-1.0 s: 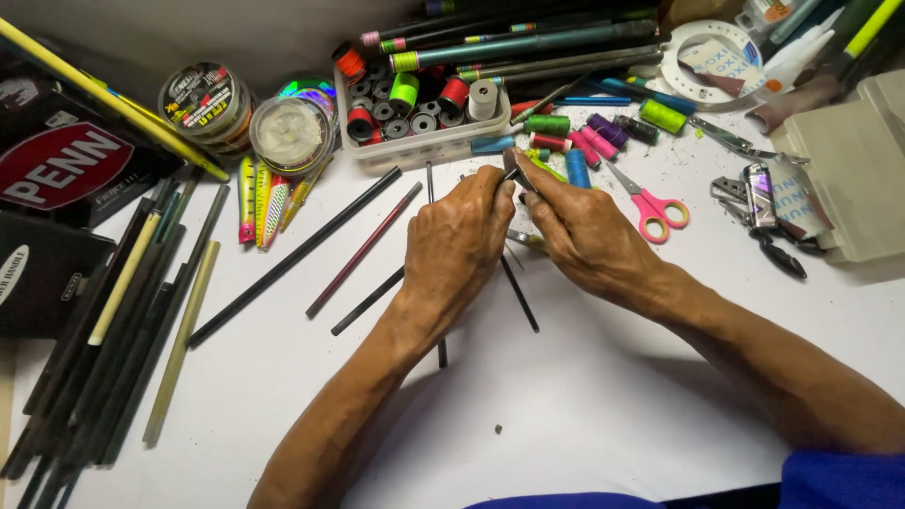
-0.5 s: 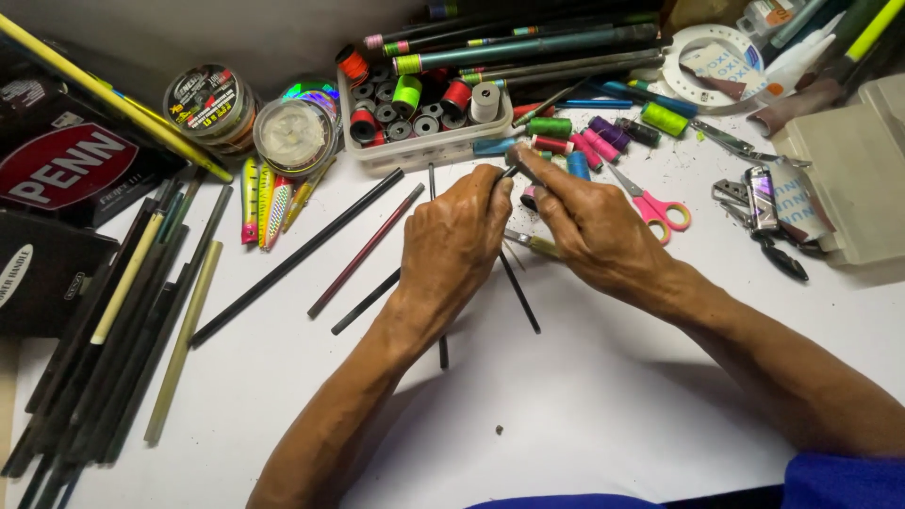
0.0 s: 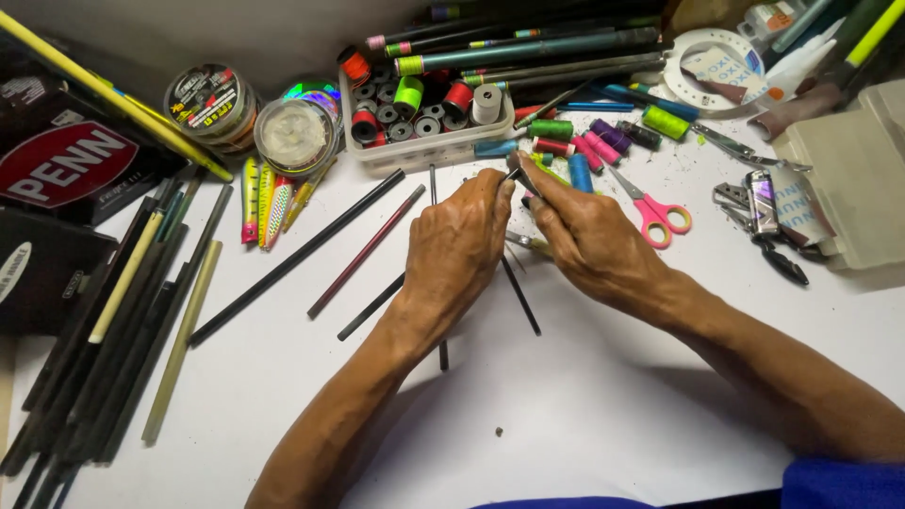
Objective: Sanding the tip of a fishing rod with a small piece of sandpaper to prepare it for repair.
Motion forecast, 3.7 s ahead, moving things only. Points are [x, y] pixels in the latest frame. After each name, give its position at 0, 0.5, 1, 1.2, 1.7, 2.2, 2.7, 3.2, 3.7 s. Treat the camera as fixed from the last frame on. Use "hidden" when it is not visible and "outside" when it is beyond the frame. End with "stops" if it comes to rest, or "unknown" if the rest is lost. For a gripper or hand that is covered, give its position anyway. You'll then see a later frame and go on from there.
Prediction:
small brown sandpaper piece: [518, 170] [526, 181] [512, 165] [513, 168] [510, 167] [511, 169] [526, 153] [517, 170] [526, 161]

